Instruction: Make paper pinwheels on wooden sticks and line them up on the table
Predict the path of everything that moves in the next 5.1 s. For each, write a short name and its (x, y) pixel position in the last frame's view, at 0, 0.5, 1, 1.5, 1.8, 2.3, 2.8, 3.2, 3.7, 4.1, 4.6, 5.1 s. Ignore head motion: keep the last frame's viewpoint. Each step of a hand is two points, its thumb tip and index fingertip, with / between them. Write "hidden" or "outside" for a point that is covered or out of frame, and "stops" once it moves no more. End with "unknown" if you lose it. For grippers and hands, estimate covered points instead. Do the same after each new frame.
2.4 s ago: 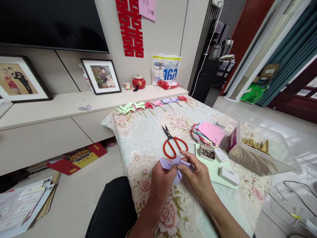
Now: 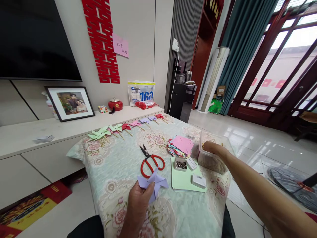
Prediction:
purple paper pinwheel: (153, 182) (154, 183) (154, 182) (152, 182) (152, 183) (152, 182) (168, 182) (157, 215) (158, 213) (161, 225) (179, 232) (187, 237)
wooden stick: hidden hidden hidden hidden (147, 215) (147, 215) (147, 215) (147, 201) (154, 183) (149, 195) (150, 205) (166, 213)
left hand: (157, 180)/(152, 179) (157, 181)/(153, 179) (157, 181)/(153, 178) (153, 182)/(151, 178) (152, 183)/(150, 180) (155, 182)/(154, 176) (136, 180)/(147, 183) (135, 180)/(147, 186) (133, 175)/(142, 178) (152, 174)/(154, 172) (158, 195)/(157, 195) (169, 207)/(170, 212)

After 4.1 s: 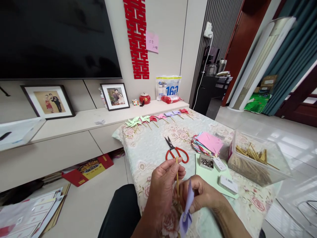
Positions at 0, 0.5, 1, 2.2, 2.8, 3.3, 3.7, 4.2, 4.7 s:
purple paper pinwheel: (187, 210) (208, 222) (218, 231) outside outside outside stops
wooden stick: (177, 180) (181, 187) (197, 199) (208, 222) (208, 220) (207, 222) stops
left hand: (180, 163)/(181, 162) (187, 183)/(185, 182) (199, 196)/(197, 202) (205, 218)/(210, 222) (203, 218)/(210, 222) (201, 218)/(208, 223) (202, 222)/(209, 226) (201, 223)/(207, 228) (199, 221)/(206, 227)
right hand: (191, 215)/(188, 208) (210, 225)/(205, 222) (215, 218)/(212, 225) (226, 233)/(215, 232) (222, 231)/(214, 232) (219, 229)/(214, 234) stops

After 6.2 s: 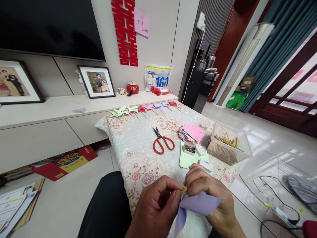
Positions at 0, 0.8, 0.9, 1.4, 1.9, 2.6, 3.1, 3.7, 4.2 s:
purple paper pinwheel: (194, 205) (191, 203) (191, 203) (190, 202) (191, 199) (191, 196) (192, 194) (187, 194) (170, 180)
wooden stick: (183, 192) (181, 191) (181, 191) (161, 202) (155, 203) (152, 203) (152, 206) (151, 204) hidden
left hand: (180, 191)/(182, 198) (176, 191)/(180, 195) (176, 191)/(179, 195) (175, 191)/(180, 197) (174, 192)/(180, 197) (173, 191)/(180, 197) (172, 195)/(179, 201) (169, 196)/(178, 199) (172, 195)/(172, 185)
right hand: (192, 193)/(190, 199) (188, 191)/(188, 199) (188, 192)/(188, 199) (188, 192)/(187, 199) (188, 193)/(184, 193) (188, 190)/(184, 191) (187, 185)/(184, 189) (184, 186)/(183, 191) (172, 180)/(175, 179)

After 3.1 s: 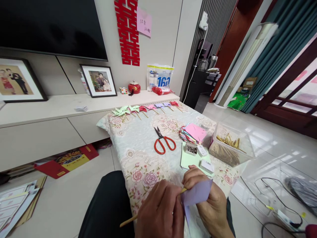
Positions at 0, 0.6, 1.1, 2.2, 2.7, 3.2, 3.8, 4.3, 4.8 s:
purple paper pinwheel: (194, 196) (189, 195) (171, 181) (175, 152) (175, 153) (166, 144) (167, 145) (172, 143) (173, 147)
wooden stick: (154, 207) (153, 205) hidden (172, 162) (171, 163) (164, 168) (163, 170) (166, 169) (166, 170)
left hand: (174, 195)/(182, 203) (171, 197)/(180, 200) (174, 195)/(173, 186) (175, 163)/(175, 160) (176, 164)/(176, 161) (169, 155)/(167, 152) (171, 156)/(168, 148) (172, 156)/(170, 148) (174, 157)/(171, 149)
right hand: (189, 186)/(186, 190) (187, 187)/(186, 192) (174, 180)/(177, 179) (183, 146)/(176, 141) (181, 146)/(175, 147) (175, 147)/(173, 143) (176, 146)/(174, 143) (173, 148)/(173, 140) (174, 147)/(176, 135)

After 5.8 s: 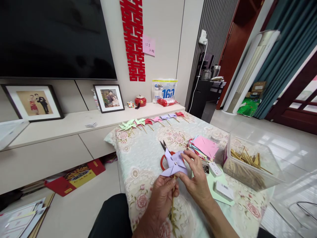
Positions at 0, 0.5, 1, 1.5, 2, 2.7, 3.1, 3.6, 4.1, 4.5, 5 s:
purple paper pinwheel: (175, 163) (176, 163) (155, 148) (160, 144) (156, 117) (150, 120) stops
wooden stick: (173, 196) (174, 195) (164, 171) (166, 164) (161, 129) (154, 127) stops
left hand: (178, 179)/(175, 172) (179, 180)/(177, 172) (164, 157)/(161, 156) (166, 152)/(165, 152) (161, 162)/(162, 155) (160, 159)/(161, 155) (161, 160)/(162, 155) (159, 156)/(160, 152) (170, 155)/(168, 151) (185, 163)/(187, 157) (185, 164)/(187, 159)
right hand: (178, 170)/(180, 155) (178, 169)/(182, 153) (173, 173)/(171, 179) (168, 178)/(174, 184) (163, 135)/(164, 139) (154, 130)/(156, 129) (155, 129)/(157, 128) (159, 144)/(156, 141) (199, 150)/(195, 148) (210, 158)/(203, 146) (211, 157)/(204, 151)

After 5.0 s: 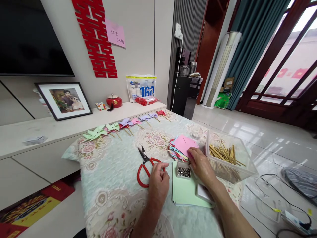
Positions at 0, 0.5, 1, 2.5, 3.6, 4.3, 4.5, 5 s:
pink paper square: (185, 144) (186, 143) (185, 144) (171, 163) (168, 166) (166, 167) (166, 173) (163, 173)
right hand: (193, 157)/(186, 152) (194, 156)/(188, 155) (191, 152)/(188, 155) (182, 160)/(181, 150) (173, 169)/(172, 163) (175, 167)/(176, 170) (174, 170)/(176, 174) (172, 172)/(173, 177)

